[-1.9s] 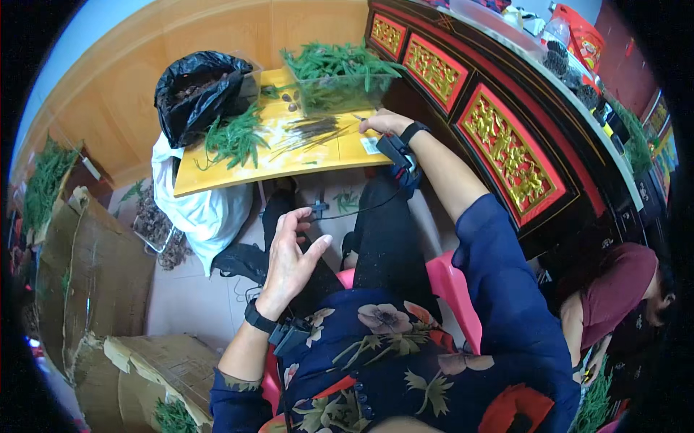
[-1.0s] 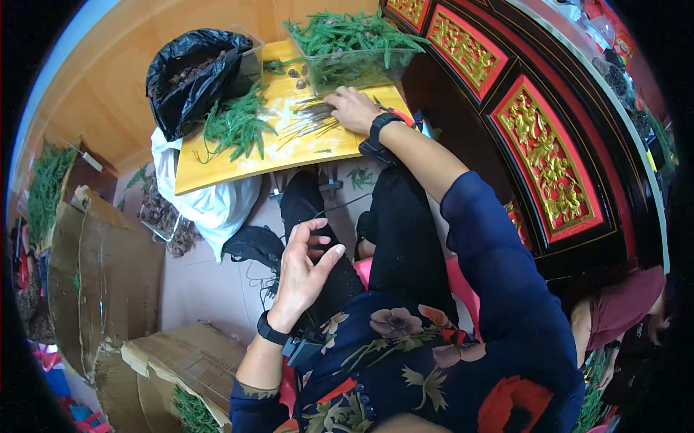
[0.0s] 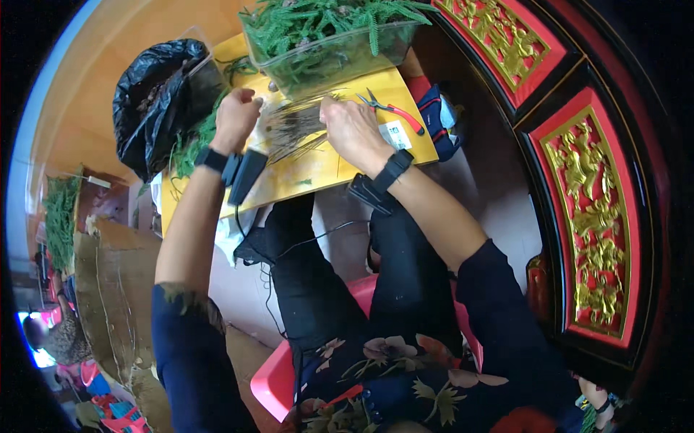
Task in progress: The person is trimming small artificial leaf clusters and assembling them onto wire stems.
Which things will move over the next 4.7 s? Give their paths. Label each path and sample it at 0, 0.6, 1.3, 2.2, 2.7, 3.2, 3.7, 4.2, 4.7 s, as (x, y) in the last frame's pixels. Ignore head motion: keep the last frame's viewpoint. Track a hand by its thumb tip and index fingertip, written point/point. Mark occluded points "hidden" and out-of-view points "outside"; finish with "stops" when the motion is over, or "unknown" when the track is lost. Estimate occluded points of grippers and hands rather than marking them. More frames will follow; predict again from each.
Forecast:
small brown pine cone: (273, 87) hidden hidden (311, 313) (325, 312) (326, 307) (326, 311) (333, 314) (323, 323)
thin brown wire: hidden (372, 115) (345, 322) (357, 418) (358, 406) (362, 408) (369, 410) (372, 403) (372, 416)
left hand: (256, 101)/(250, 95) (268, 88)/(259, 82) (306, 316)/(319, 304) (304, 377)/(320, 353) (317, 382)/(328, 370) (323, 392)/(328, 376) (331, 404)/(328, 377) (349, 406)/(337, 378) (331, 410)/(339, 399)
right hand: (331, 118)/(330, 114) (389, 128)/(389, 126) (388, 320)/(389, 316) (384, 415)/(375, 414) (374, 404)/(365, 405) (378, 408)/(379, 407) (386, 409)/(387, 408) (387, 404)/(386, 400) (389, 415)/(390, 413)

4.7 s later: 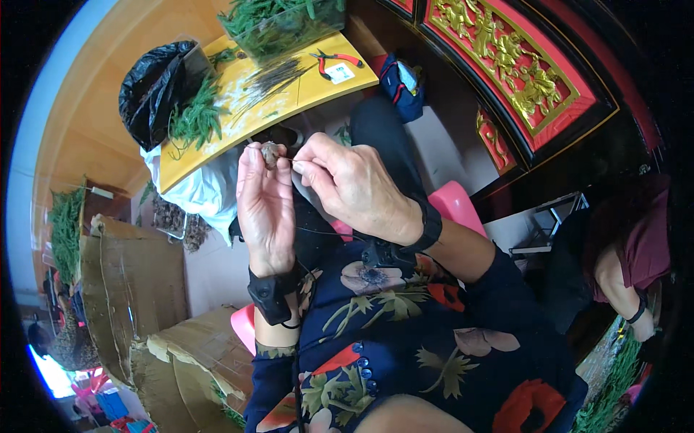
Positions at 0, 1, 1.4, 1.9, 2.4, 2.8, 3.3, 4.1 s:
small brown pine cone: (270, 153) (270, 154) (275, 157) (283, 158) (285, 161) (294, 157) (312, 166) (311, 167)
thin brown wire: (288, 160) (291, 163) (294, 168) (300, 165) (301, 168) (307, 161) (301, 155) (301, 144)
left hand: (250, 158)/(259, 145) (244, 157)/(257, 145) (251, 156)/(266, 145) (262, 156)/(275, 148) (263, 157)/(276, 150) (271, 156)/(283, 147) (297, 159)/(305, 155) (306, 163)/(292, 140)
right hand: (309, 163)/(311, 163) (307, 167)/(314, 167) (308, 169)/(315, 168) (317, 163)/(322, 164) (317, 166)/(321, 173) (331, 151)/(330, 157) (339, 144)/(337, 145) (310, 151)/(306, 151)

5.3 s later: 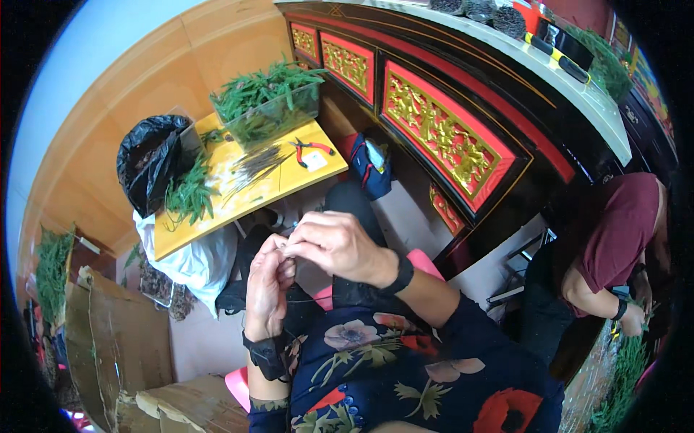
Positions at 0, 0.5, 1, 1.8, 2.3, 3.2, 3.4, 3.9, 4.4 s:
small brown pine cone: hidden (290, 257) (283, 255) (287, 266) (294, 267) (279, 247) (277, 240) (289, 216) (286, 214)
thin brown wire: hidden hidden (286, 249) (290, 253) (297, 259) (281, 239) (278, 233) (292, 206) hidden
left hand: (282, 246)/(286, 252) (286, 255)/(294, 257) (289, 254)/(296, 255) (284, 256)/(293, 262) (293, 260)/(304, 265) (285, 246)/(282, 249) (283, 238)/(277, 241) (198, 184)/(189, 185) (187, 171)/(185, 178)
right hand: (293, 248)/(296, 242) (299, 249)/(292, 246) (297, 248)/(293, 243) (303, 253)/(296, 249) (305, 255)/(300, 249) (286, 237)/(280, 242) (282, 225)/(277, 234) (295, 205)/(293, 210) (290, 202)/(287, 209)

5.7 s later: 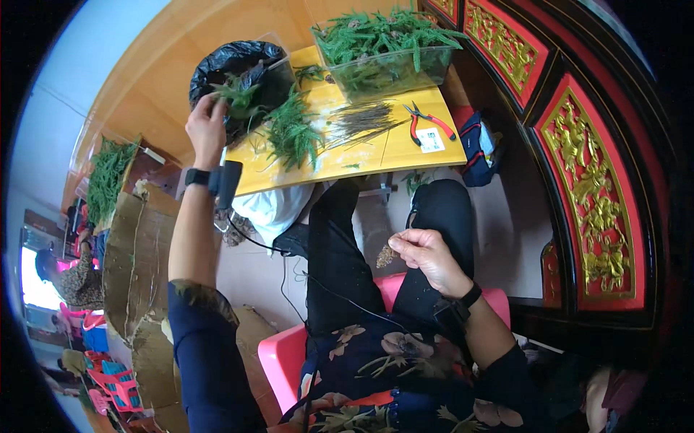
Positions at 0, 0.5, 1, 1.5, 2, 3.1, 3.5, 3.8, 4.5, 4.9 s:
small brown pine cone: (386, 257) (381, 297) (361, 351) (378, 322) (382, 313) (379, 328) (376, 331) (377, 330) (361, 318) (364, 332)
thin brown wire: hidden (387, 281) (386, 294) (384, 309) (389, 287) (398, 270) (402, 263) (396, 266) hidden hidden
green artificial leaf sprig: (239, 95) (239, 182) (346, 300) (352, 291) (341, 290) (364, 302) (361, 301) (363, 303) (350, 319) (353, 324)
left hand: (219, 96)/(219, 93) (198, 196)/(211, 186) (316, 287)/(319, 283) (330, 307)/(323, 273) (318, 293)/(322, 279) (360, 314)/(353, 297) (338, 303)/(348, 298) (344, 306)/(341, 298) (332, 305)/(338, 297) (336, 308)/(345, 305)
right hand: (394, 243)/(388, 246) (391, 284)/(385, 285) (363, 342)/(362, 336) (393, 301)/(371, 301) (397, 301)/(379, 293) (385, 317)/(388, 308) (387, 320)/(392, 318) (385, 319)/(392, 317) (362, 327)/(377, 302) (364, 346)/(360, 292)

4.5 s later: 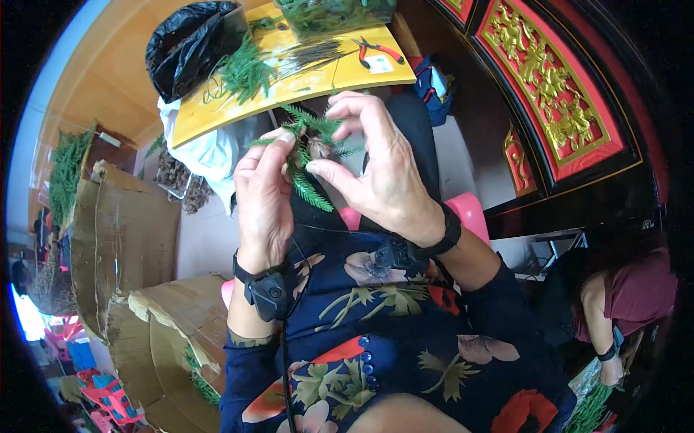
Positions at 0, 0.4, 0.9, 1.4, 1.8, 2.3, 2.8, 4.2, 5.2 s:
small brown pine cone: (318, 149) (324, 169) hidden hidden hidden (320, 176) (316, 190) hidden (315, 188)
thin brown wire: hidden hidden hidden hidden hidden (318, 130) (327, 143) hidden (331, 146)
green artificial leaf sprig: (305, 152) (309, 158) (322, 152) (328, 162) (323, 162) (326, 176) (320, 194) (336, 169) (321, 192)
left hand: (283, 138)/(289, 132) (288, 145)/(298, 142) (304, 151)/(314, 146) (324, 148)/(320, 141) (316, 151)/(311, 138) (315, 147)/(318, 140) (318, 159)/(323, 157) (339, 154)/(334, 152) (319, 158)/(320, 154)
right hand: (320, 161)/(332, 113) (324, 168)/(313, 115) (317, 169)/(334, 107) (323, 169)/(339, 105) (318, 174)/(328, 117) (340, 139)/(334, 130) (339, 153)/(339, 145) (360, 144)/(366, 143) (346, 149)/(343, 139)

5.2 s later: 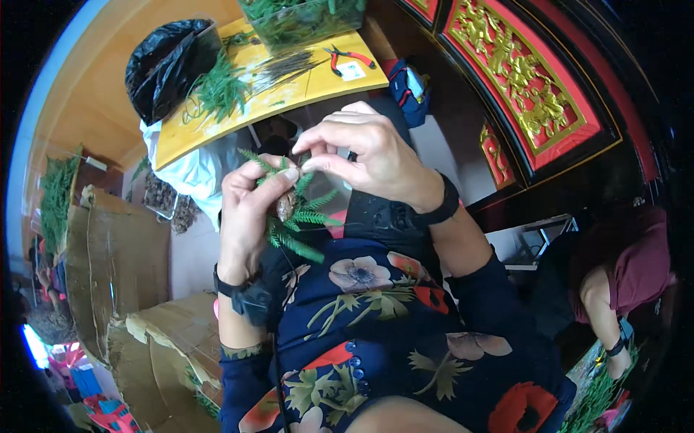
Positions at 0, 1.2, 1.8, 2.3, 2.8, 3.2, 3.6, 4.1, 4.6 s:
red-handled pliers: (343, 55) (343, 55) (343, 55) (330, 55) (342, 47) (281, 136) stops
small brown pine cone: (286, 205) hidden (293, 198) (269, 184) (254, 179) (242, 190) (238, 191) (246, 189) (233, 184)
thin brown wire: (298, 162) hidden (290, 152) (273, 145) (256, 136) hidden hidden hidden (229, 141)
green artificial leaf sprig: (293, 208) (290, 164) (290, 202) (274, 180) (260, 180) (250, 191) (246, 193) (255, 194) (241, 184)
left hand: (289, 174)/(290, 170) (282, 169)/(279, 163) (294, 165)/(293, 165) (268, 155)/(269, 154) (250, 149)/(253, 141) (231, 158)/(235, 151) (227, 164)/(228, 155) (240, 161)/(240, 153) (225, 153)/(221, 144)
right hand: (313, 164)/(309, 155) (315, 134)/(313, 137) (304, 152)/(301, 148) (317, 73)/(346, 54) (334, 65)/(359, 52) (306, 155)/(285, 127) (303, 153)/(282, 127) (307, 153)/(295, 134) (303, 160)/(296, 141)

